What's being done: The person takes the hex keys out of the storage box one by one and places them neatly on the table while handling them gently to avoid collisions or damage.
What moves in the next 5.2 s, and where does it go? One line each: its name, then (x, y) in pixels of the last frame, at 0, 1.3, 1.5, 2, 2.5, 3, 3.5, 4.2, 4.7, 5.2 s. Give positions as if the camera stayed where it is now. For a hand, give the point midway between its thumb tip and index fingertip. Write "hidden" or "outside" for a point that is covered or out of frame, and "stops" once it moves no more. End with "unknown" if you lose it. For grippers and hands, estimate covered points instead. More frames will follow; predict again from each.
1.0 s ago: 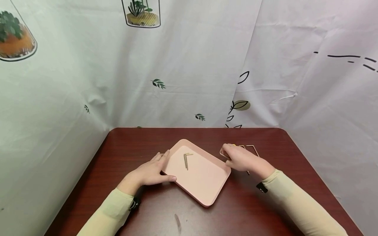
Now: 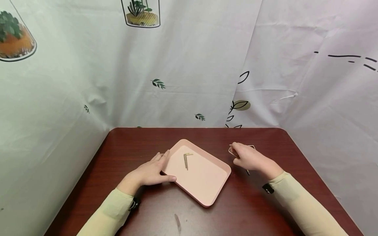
small brass-colored hex key: (232, 153) (241, 152) (242, 151) (246, 151) (249, 151) (252, 150) (256, 150) (259, 150) (262, 149) (262, 149)
right hand: (236, 158) (242, 156) (244, 155) (247, 155) (250, 155) (254, 154) (257, 153) (260, 154) (262, 154) (264, 153)

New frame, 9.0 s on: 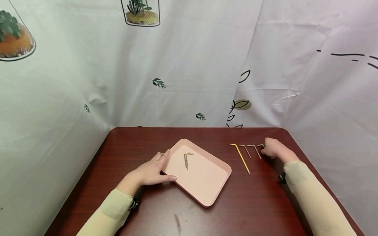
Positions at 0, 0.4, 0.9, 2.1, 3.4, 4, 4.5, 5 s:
right hand: (266, 153) (265, 153) (265, 152) (265, 153) (264, 148) (261, 146) (258, 145) (254, 144)

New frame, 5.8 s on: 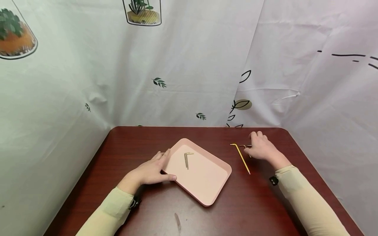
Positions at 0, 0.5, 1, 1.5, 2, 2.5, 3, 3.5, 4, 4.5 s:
right hand: (248, 145) (245, 146) (240, 147) (236, 147) (233, 148) (228, 150) (224, 151) (219, 153) (215, 155) (210, 157)

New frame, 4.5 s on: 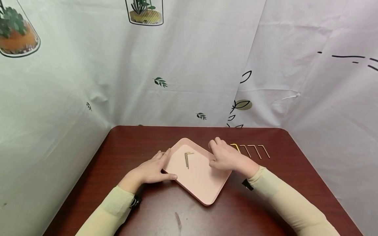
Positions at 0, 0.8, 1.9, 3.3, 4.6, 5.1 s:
right hand: (210, 157) (202, 159) (193, 160) (180, 157) (180, 162) (181, 162)

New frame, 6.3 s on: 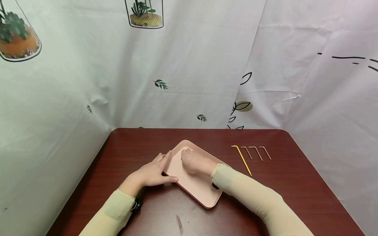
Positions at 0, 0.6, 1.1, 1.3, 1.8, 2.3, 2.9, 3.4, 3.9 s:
small brass-colored hex key: hidden hidden hidden (182, 158) (182, 157) (183, 156) (185, 154) (188, 151) (196, 151)
right hand: (183, 159) (182, 161) (183, 161) (183, 161) (183, 161) (184, 159) (186, 157) (190, 156) (198, 157)

